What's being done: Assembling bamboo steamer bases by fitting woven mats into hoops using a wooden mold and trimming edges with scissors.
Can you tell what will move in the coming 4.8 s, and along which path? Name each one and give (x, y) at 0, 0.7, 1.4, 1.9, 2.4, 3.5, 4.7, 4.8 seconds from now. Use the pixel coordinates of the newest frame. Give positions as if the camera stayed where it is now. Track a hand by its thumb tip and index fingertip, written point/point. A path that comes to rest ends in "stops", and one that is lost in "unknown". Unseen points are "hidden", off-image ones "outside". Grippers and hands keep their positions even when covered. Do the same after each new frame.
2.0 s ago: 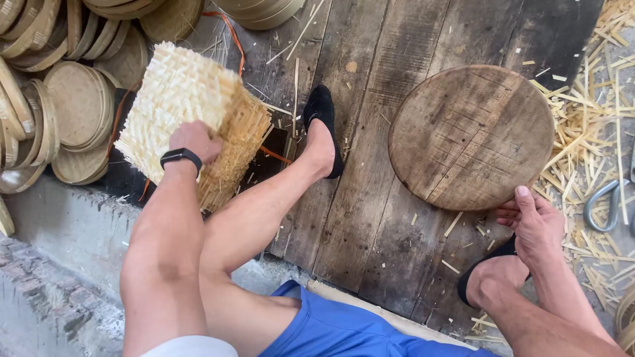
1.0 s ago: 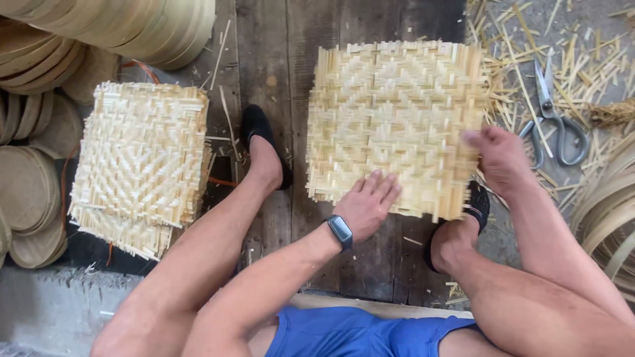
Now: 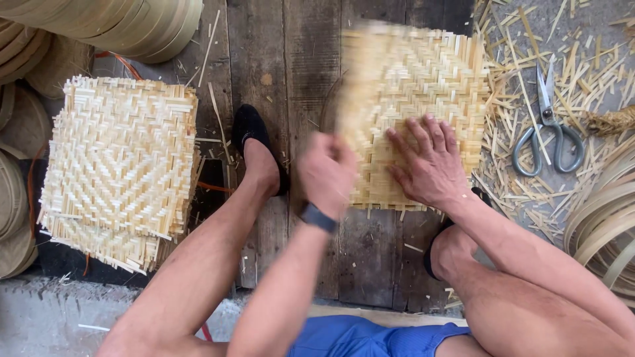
woven bamboo mat: (412, 117) (391, 119) (381, 119) (385, 123) (394, 121) stops
bamboo hoop: hidden hidden outside outside (592, 135) (412, 118) (391, 125) (390, 126)
left hand: (343, 137)/(339, 147) (321, 133)/(315, 124) (326, 133)/(310, 114) (331, 135)/(293, 107) (392, 65)/(426, 80) (305, 96)/(316, 104) (318, 135)/(313, 131) (318, 135)/(313, 131)
right hand: (389, 168)/(392, 130) (389, 172)/(391, 133) outside outside outside/(633, 281) (525, 104)/(527, 100) (468, 109)/(477, 104) (470, 112)/(477, 107)

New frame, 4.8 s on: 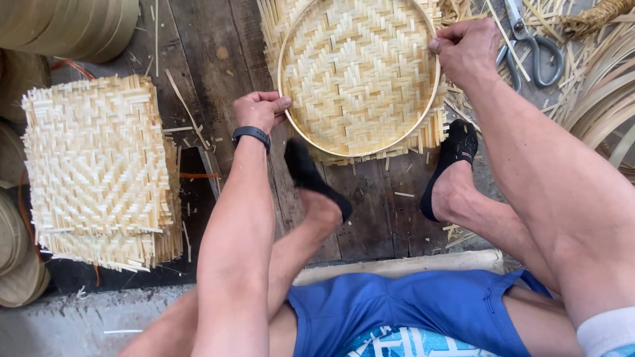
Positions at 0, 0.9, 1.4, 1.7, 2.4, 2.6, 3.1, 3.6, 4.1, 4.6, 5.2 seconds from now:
woven bamboo mat: (355, 74) (355, 74) (373, 58) (370, 65) (374, 77) (372, 80) (363, 70) (361, 78) (363, 43) (363, 43) (365, 62)
bamboo hoop: (358, 71) (362, 62) (373, 46) (368, 41) (376, 66) (373, 72) (366, 56) (368, 69) (362, 49) (362, 49) (364, 65)
left hand: (287, 96)/(281, 93) (292, 91)/(279, 78) outside outside outside/(351, 1) outside/(348, 7) (275, 16)/(274, 31) (287, 39)/(298, 73) (267, 42)/(270, 64) (272, 61)/(280, 77) (263, 79)/(284, 72)
right hand: (436, 40)/(442, 33) (436, 35)/(447, 22) (343, 134)/(334, 102) outside outside/(434, 25) outside/(429, 22) (288, 8)/(314, 26) (293, 28)/(327, 27) outside (451, 70)/(449, 79) (482, 23)/(444, 43)

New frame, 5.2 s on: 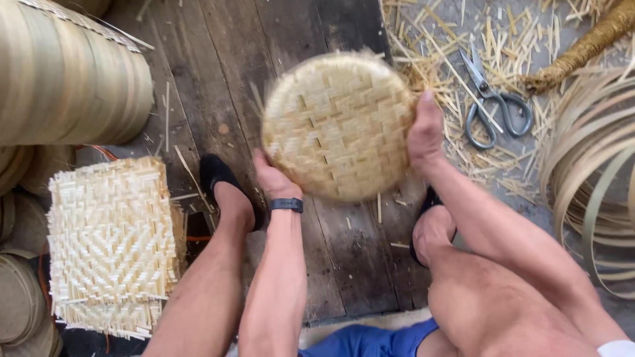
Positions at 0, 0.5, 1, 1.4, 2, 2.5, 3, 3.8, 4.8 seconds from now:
round wooden mold: hidden (361, 144) (360, 143) (353, 146) (354, 149) (351, 154) (352, 159) (349, 157) (347, 155)
woven bamboo mat: (339, 127) (319, 202) (353, 79) (293, 127) (296, 129) (313, 104) (340, 95) (369, 99) (286, 186)
bamboo hoop: (339, 129) (361, 144) (361, 144) (353, 147) (354, 149) (351, 155) (352, 159) (349, 157) (347, 155)
large metal scissors: (490, 99) (490, 99) (488, 115) (452, 142) (423, 113) (425, 119) (433, 119) (408, 104) (422, 129)
left hand: (254, 148)/(274, 138) (275, 133)/(293, 134) (390, 171)/(375, 119) (402, 145)/(349, 122) (402, 152)/(350, 124) (393, 178)/(357, 131) (377, 199)/(365, 141) (354, 208)/(373, 153) (386, 173)/(364, 125)
right hand: (432, 90)/(405, 106) (455, 119)/(426, 121) (480, 150)/(499, 137) (444, 158)/(473, 142) (431, 130)/(457, 118) (438, 129)/(460, 122) (452, 126)/(462, 119) (418, 117)/(439, 94) (425, 148)/(450, 130)

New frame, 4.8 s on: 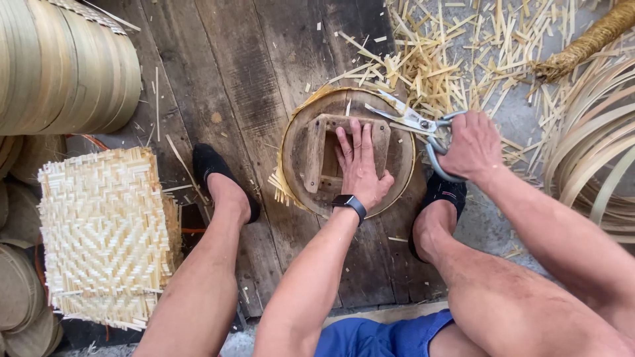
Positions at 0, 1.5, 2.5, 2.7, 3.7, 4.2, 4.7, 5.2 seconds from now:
round wooden mold: (347, 154) (345, 151) (351, 151) (348, 151) (350, 149) (349, 153) (354, 154) (360, 155)
woven bamboo mat: (284, 186) (280, 127) (330, 86) (346, 79) hidden hidden hidden hidden
large metal scissors: (427, 127) (406, 101) (411, 101) (432, 106) (439, 109) (446, 100) (451, 90) (495, 95)
left hand: (388, 173)/(365, 122) (399, 154)/(347, 128) (383, 193)/(367, 141) (367, 202)/(369, 149) (392, 174)/(358, 122) (381, 189)/(363, 131) (376, 198)/(376, 140) (385, 82)/(379, 85)
right hand: (430, 146)/(458, 128) (415, 120)/(445, 97) (429, 114)/(448, 97) (444, 121)/(469, 111) (451, 123)/(476, 114) (450, 121)/(479, 115) (460, 110)/(483, 116) (416, 138)/(422, 134)

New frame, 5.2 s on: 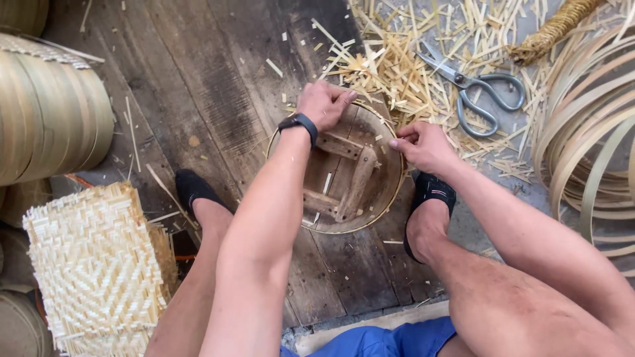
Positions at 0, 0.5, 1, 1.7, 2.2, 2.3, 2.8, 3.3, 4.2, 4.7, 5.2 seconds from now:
round wooden mold: (339, 167) (344, 164) (332, 174) (334, 181) (329, 155) (328, 151) (325, 152) (327, 180) (404, 195) (377, 193) (329, 166)
woven bamboo mat: hidden hidden hidden hidden hidden hidden hidden (308, 133) (291, 142) outside outside
bamboo hoop: (337, 166) (340, 165) (332, 174) (335, 179) (330, 153) (328, 150) (326, 151) (322, 138) (291, 142) outside outside
woven bamboo mat: (91, 263) (91, 263) (91, 263) (91, 263) (91, 263) (91, 263) (91, 263) (91, 263) (91, 263) (91, 263) (88, 285)
left hand: (353, 92)/(349, 94) (363, 100)/(349, 99) (272, 146)/(272, 144) (278, 160)/(269, 161) (287, 191)/(285, 194) (320, 207)/(311, 204) (328, 207)/(317, 202) (307, 195)/(281, 188) (286, 194)/(293, 192) (286, 109)/(247, 81) (163, 210)/(119, 189)
right hand: (394, 143)/(400, 137) (393, 142)/(399, 142) (386, 126)/(387, 125) (398, 185)/(408, 173) (403, 157)/(407, 144) (398, 165)/(401, 156) (398, 167)/(403, 164) (353, 120)/(340, 114) (469, 163)/(436, 161) (446, 153)/(409, 144) (413, 146)/(402, 133)

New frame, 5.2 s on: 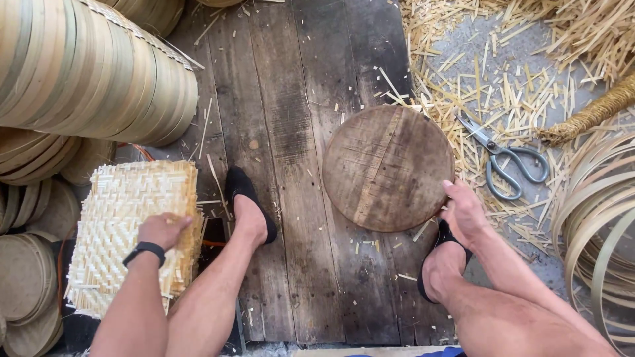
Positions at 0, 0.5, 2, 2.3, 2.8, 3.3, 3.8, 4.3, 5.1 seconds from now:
round wooden mold: (388, 169) (363, 166) (363, 166) hidden hidden hidden hidden hidden hidden
woven bamboo mat: (134, 230) (213, 117) (378, 157) (370, 164) (361, 167) (358, 166) (373, 171) stops
bamboo hoop: hidden hidden hidden hidden hidden outside outside (399, 137) (360, 128)
left hand: (214, 187)/(188, 158) (266, 200)/(268, 167) (325, 188)/(321, 189) (312, 185)/(303, 180) (311, 185)/(302, 180) (313, 186)/(290, 174) (328, 156)/(321, 145) (273, 138)/(293, 144) (259, 159)/(279, 170)
right hand: (447, 183)/(437, 174) (444, 177)/(440, 168) (377, 206)/(370, 173) (382, 205)/(376, 171) outside outside outside (541, 95)/(523, 77) (484, 83)/(469, 115)

